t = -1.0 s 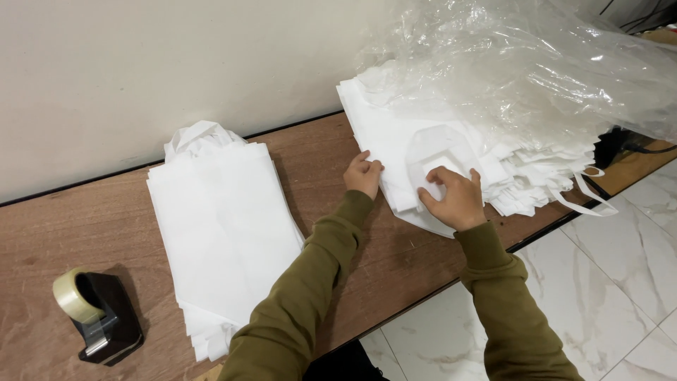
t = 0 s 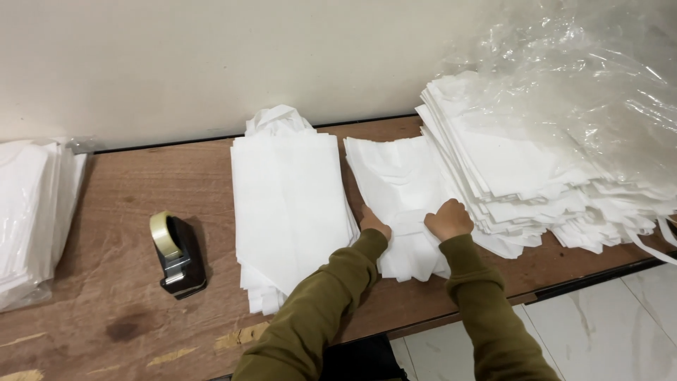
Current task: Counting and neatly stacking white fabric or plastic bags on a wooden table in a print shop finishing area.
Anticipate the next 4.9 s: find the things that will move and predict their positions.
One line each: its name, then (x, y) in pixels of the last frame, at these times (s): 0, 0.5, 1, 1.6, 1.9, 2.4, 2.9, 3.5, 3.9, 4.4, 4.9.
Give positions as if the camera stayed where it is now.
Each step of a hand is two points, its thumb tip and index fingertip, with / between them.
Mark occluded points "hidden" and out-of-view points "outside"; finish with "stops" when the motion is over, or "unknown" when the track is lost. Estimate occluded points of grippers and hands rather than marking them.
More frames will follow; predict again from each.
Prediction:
bunch of white fabric bags: (402, 196) (410, 190) (376, 102) (284, 209) (278, 206) (281, 205) (290, 209) (289, 210) (286, 210) (290, 207) (290, 207)
left hand: (384, 231)/(365, 209) (389, 209)/(382, 193) (321, 130)/(311, 113) (254, 229)/(237, 214) (245, 213)/(225, 204) (255, 226)/(231, 208) (245, 193)/(221, 191) (259, 208)/(234, 200) (262, 211)/(234, 197) (271, 204)/(252, 191) (404, 270)/(388, 255)
right hand: (428, 218)/(443, 214) (442, 196)/(455, 191) (434, 132)/(444, 121) (330, 207)/(342, 200) (328, 206)/(344, 184) (322, 204)/(336, 191) (337, 168)/(347, 166) (332, 184)/(337, 181) (323, 195)/(337, 182) (424, 208)/(436, 201) (432, 228)/(450, 216)

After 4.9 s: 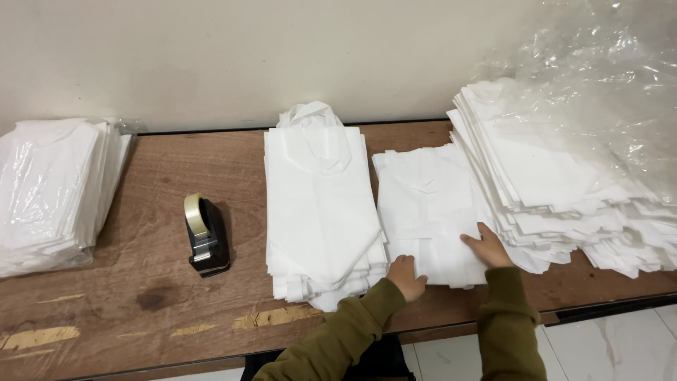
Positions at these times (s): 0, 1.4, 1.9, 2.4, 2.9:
bunch of white fabric bags: (431, 215) (311, 193) (308, 187) (315, 189) (313, 186)
left hand: (427, 275)/(411, 259) (273, 205)/(256, 203) (257, 196)/(259, 192) (269, 181)/(262, 177) (278, 210)/(266, 204)
right hand: (460, 236)/(479, 226) (362, 210)/(379, 201) (371, 182)/(367, 179) (365, 168)/(372, 165) (360, 200)/(373, 192)

